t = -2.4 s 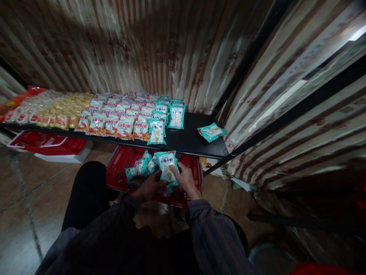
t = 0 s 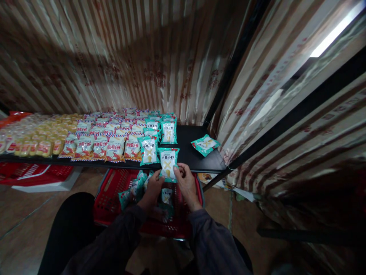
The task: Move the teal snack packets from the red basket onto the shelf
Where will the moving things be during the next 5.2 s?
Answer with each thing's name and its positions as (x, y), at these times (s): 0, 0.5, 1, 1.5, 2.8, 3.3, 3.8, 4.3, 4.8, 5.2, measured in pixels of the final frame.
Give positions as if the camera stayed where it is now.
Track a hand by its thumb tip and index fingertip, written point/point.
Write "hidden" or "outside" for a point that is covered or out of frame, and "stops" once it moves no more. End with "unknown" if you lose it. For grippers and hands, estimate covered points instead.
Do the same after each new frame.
teal snack packet: (168, 164) (173, 157) (175, 151) (174, 148) (171, 141) stops
left hand: (167, 176)/(166, 170) (166, 169)/(167, 164) (166, 169)/(166, 160) (169, 167)/(170, 159) (169, 160)/(170, 152) stops
right hand: (175, 168)/(177, 166) (177, 163)/(179, 159) (180, 157)/(182, 154) (179, 155)/(180, 151) (176, 149)/(176, 143) (176, 151)/(177, 141) stops

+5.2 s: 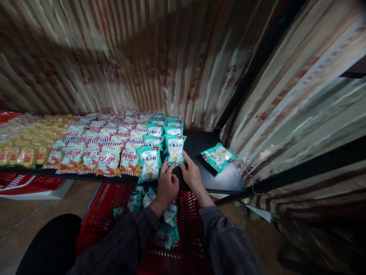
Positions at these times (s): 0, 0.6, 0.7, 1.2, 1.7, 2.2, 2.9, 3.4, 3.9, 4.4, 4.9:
teal snack packet: (149, 163) (149, 163) (149, 163) (149, 163) (149, 163) (149, 163) (151, 156) stops
left hand: (173, 176)/(176, 166) (176, 171)/(179, 160) (177, 168)/(180, 157) (180, 163)/(183, 150) (176, 160)/(176, 148) (178, 164)/(179, 150) (154, 168)/(154, 152) (155, 167)/(154, 152) (154, 164)/(154, 150) stops
right hand: (181, 162)/(181, 150) (181, 162)/(181, 149) (181, 161)/(181, 149) (189, 147)/(188, 142) (181, 144)/(185, 139) (179, 145)/(183, 140) (164, 153)/(173, 139) (165, 152)/(171, 139) (166, 153)/(171, 140) (166, 152)/(171, 140) (171, 150)/(178, 139)

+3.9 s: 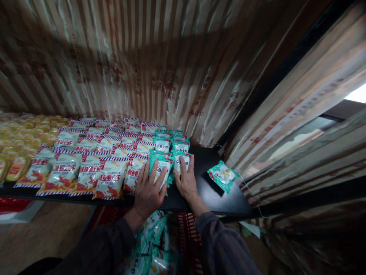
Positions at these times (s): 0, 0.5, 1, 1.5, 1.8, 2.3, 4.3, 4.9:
teal snack packet: (160, 170) (160, 172) (160, 173) (160, 172) (160, 173) (161, 173) (161, 183) (161, 183)
left hand: (165, 185)/(167, 169) (164, 183)/(166, 169) (164, 183)/(167, 170) (163, 183)/(167, 170) (163, 182)/(167, 171) (163, 182)/(167, 170) (174, 145)/(169, 137) (172, 142)/(168, 137)
right hand: (174, 171)/(180, 157) (175, 170)/(181, 157) (180, 168)/(187, 156) (180, 164)/(188, 155) (190, 159)/(196, 153) (185, 158)/(194, 152) (196, 142)/(189, 139) (197, 139)/(189, 137)

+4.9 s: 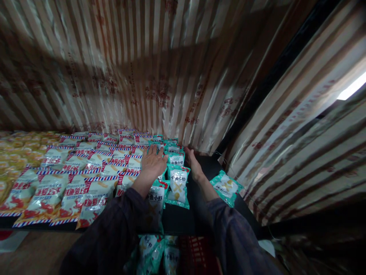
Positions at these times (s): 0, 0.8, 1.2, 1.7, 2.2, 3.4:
left hand: (167, 154)/(162, 148) (157, 217)/(160, 197) (159, 212)/(155, 194) (159, 211)/(159, 194) (159, 210)/(160, 193) (159, 213)/(155, 192)
right hand: (193, 149)/(185, 147) (175, 185)/(191, 173) (178, 184)/(191, 172) (176, 185)/(188, 170) (175, 185)/(186, 170) (172, 219)/(180, 199)

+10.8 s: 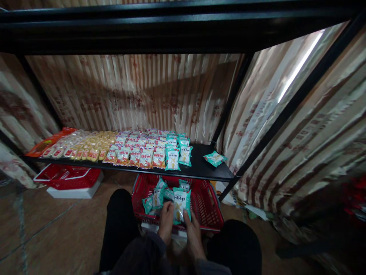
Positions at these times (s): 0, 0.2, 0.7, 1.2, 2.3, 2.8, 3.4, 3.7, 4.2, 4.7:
teal snack packet: (181, 205) (181, 206) (179, 204) (182, 208) (185, 201) (186, 197) (186, 196) (186, 194) (186, 186) (191, 180)
left hand: (174, 204)/(172, 204) (176, 204)/(174, 206) (178, 205)/(177, 204) (180, 210)/(177, 205) (183, 201)/(179, 197) (185, 190)/(183, 191) (186, 189)/(184, 189) (186, 189)/(182, 188) (185, 181)/(182, 180) (190, 175)/(187, 174)
right hand: (185, 210)/(183, 206) (187, 210)/(185, 207) (186, 209)/(184, 207) (187, 205)/(182, 207) (193, 198)/(191, 197) (193, 195)/(191, 193) (195, 184)/(189, 188) (192, 182)/(189, 188) (194, 178)/(189, 179) (195, 180)/(191, 180)

